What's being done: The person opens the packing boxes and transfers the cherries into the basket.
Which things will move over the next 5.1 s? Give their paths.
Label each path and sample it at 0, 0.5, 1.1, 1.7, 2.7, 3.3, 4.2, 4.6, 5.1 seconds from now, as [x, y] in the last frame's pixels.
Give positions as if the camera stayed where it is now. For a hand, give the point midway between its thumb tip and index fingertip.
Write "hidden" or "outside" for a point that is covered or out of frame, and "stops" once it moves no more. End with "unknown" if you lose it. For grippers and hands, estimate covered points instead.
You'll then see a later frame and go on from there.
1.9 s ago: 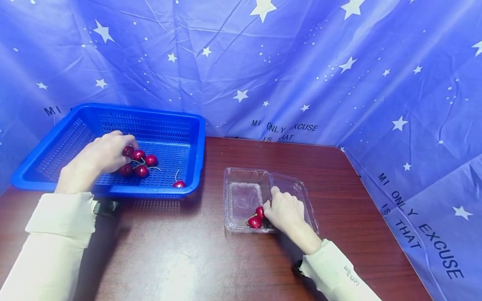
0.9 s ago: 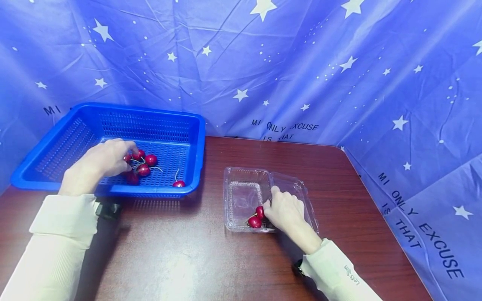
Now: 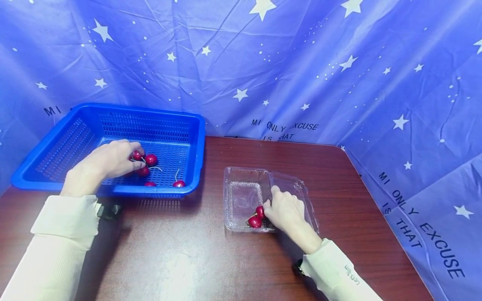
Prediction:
left hand: [148, 160] [158, 152] [183, 151] [213, 162] [252, 207] [260, 220] [256, 220] [253, 216] [254, 213]

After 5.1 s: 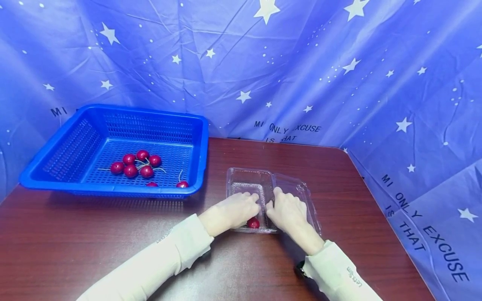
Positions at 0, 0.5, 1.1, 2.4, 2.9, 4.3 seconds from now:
left hand: [257, 214] [257, 213] [258, 215] [259, 210] [261, 200] [243, 162]

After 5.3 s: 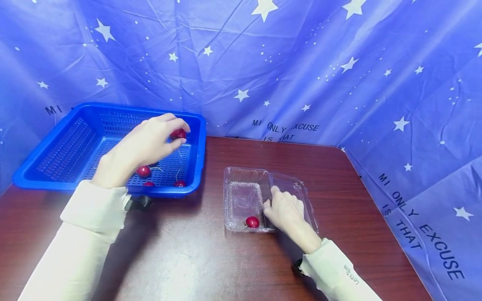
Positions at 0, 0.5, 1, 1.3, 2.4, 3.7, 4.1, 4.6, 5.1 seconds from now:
red cherry: [178, 134] [158, 131] [150, 136] [142, 141] [138, 158] [142, 165] stops
left hand: [192, 137] [172, 133] [164, 138] [155, 144] [145, 155] [152, 145] [169, 138] [203, 149] [220, 158]

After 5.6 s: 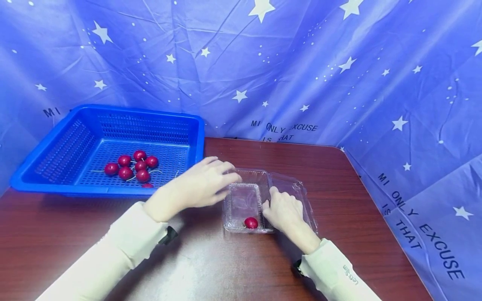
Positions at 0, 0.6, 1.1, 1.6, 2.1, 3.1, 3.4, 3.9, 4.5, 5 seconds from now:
red cherry: [251, 222] [251, 222] [250, 223] [250, 225] [251, 221] [247, 215] [248, 215] [248, 211] [249, 199] [239, 176]
left hand: [241, 187] [254, 219] [256, 225] [257, 227] [256, 224] [255, 217] [256, 216] [257, 211] [258, 202] [251, 179]

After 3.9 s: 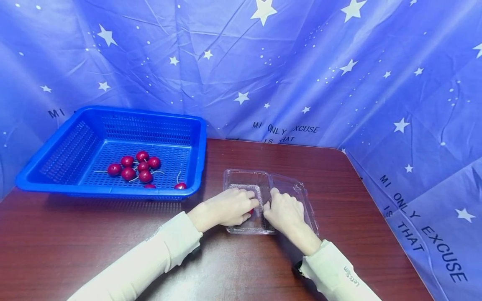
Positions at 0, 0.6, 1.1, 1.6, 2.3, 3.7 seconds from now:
red cherry: [249, 212] [251, 200] [241, 177] [226, 163] [198, 141] [160, 139]
left hand: [258, 212] [259, 203] [252, 180] [239, 165] [211, 143] [172, 139]

